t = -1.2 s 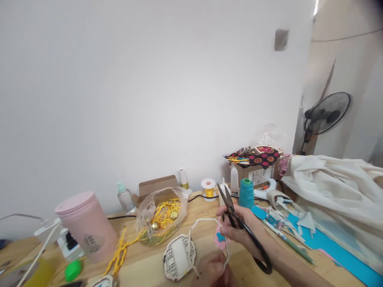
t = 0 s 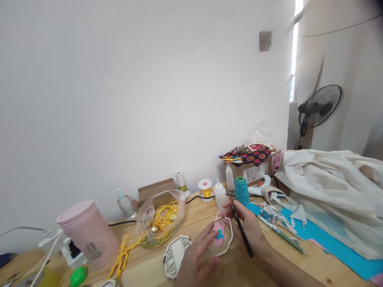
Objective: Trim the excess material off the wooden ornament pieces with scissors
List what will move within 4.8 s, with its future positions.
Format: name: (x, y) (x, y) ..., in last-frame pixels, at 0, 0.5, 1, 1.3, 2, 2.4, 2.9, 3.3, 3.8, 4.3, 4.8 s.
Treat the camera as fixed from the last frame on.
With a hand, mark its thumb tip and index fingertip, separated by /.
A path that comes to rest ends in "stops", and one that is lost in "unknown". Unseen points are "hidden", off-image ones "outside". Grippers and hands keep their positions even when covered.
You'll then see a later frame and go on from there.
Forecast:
black-handled scissors: (241, 227) (238, 227) (234, 234) (236, 235) (235, 234) (228, 236) (236, 246) (238, 250) (243, 252) (244, 254) (243, 250)
thin wooden outline ring: (219, 237) (200, 227) (207, 232) stops
wooden lattice ornament frame: (178, 257) (178, 257) (179, 257) (190, 253) (209, 234) (196, 238) (199, 243) (200, 243) (199, 247) stops
left hand: (219, 255)/(220, 232) (190, 217)/(193, 225) (179, 274)/(174, 235) (187, 268)/(183, 222) (225, 238)/(221, 231) (211, 239)/(206, 234) (218, 242)/(220, 242) (219, 241)/(222, 248) (217, 244)/(222, 249) (215, 245)/(220, 247) (215, 241)/(223, 244)
right hand: (223, 215)/(224, 208) (222, 217)/(222, 211) (223, 225)/(220, 222) (218, 228)/(216, 220) (217, 228)/(215, 218) (225, 233)/(218, 220) (234, 248)/(223, 224) (234, 248)/(226, 229) (240, 249)/(234, 242) stops

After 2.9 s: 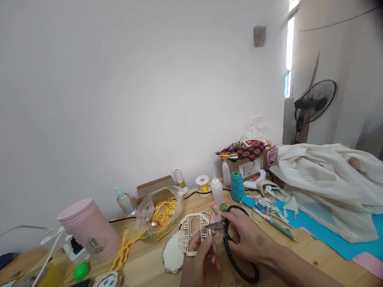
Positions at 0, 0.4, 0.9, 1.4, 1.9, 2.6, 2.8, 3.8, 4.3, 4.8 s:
black-handled scissors: (231, 237) (233, 240) (238, 242) (239, 244) (238, 240) (241, 234) (236, 242) (237, 240) stops
right hand: (230, 238)/(220, 217) (230, 238)/(222, 222) (235, 239)/(229, 233) (236, 240)/(229, 235) (234, 241)/(228, 234) (235, 234)/(228, 223) (230, 244)/(224, 234) (232, 242)/(226, 232) stops

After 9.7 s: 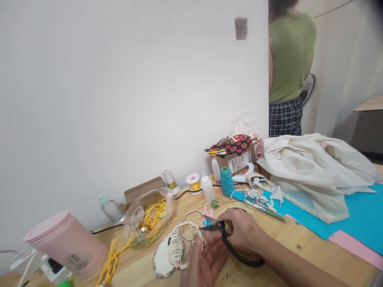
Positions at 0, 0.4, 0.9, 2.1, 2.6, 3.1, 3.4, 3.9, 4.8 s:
left hand: (198, 235)/(212, 234) (199, 234)/(213, 233) (199, 234)/(212, 233) (198, 233)/(202, 238) unknown

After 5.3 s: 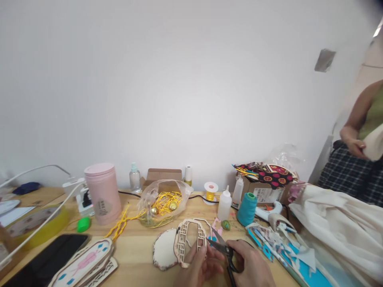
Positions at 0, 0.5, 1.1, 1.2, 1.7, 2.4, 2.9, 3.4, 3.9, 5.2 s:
black-handled scissors: (231, 258) (233, 251) (229, 257) (230, 258) (234, 252) (235, 255) (235, 259) (232, 255) (235, 251) (231, 253)
wooden lattice ornament frame: (190, 243) (189, 243) (188, 242) (189, 243) (190, 244) (191, 243) (201, 247) (200, 249) (190, 239) (195, 250)
right hand: (231, 265)/(222, 250) (235, 254)/(225, 239) (231, 264)/(221, 246) (231, 262)/(220, 246) (239, 253)/(225, 236) (239, 256)/(226, 238) (220, 243)/(215, 230) (217, 241)/(212, 232) (230, 254)/(222, 233) (232, 249)/(225, 237)

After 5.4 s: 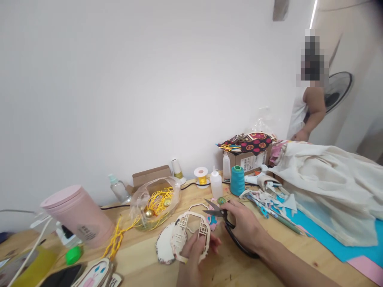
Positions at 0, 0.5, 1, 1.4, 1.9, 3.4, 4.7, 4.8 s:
wooden lattice ornament frame: (191, 237) (201, 247) (205, 237) (200, 234) (186, 230) (185, 234) stops
left hand: (207, 236)/(218, 244) (214, 242)/(225, 257) (215, 237)/(220, 234) (219, 236)/(225, 250) (202, 225)/(213, 232) (205, 232)/(211, 245) (206, 234)/(212, 247) (207, 237)/(216, 255)
right hand: (228, 220)/(220, 211) (233, 218)/(225, 210) (215, 219)/(212, 206) (211, 228)/(209, 213) (229, 228)/(218, 220) (230, 226)/(222, 223) (228, 225)/(219, 221) (229, 222)/(220, 215)

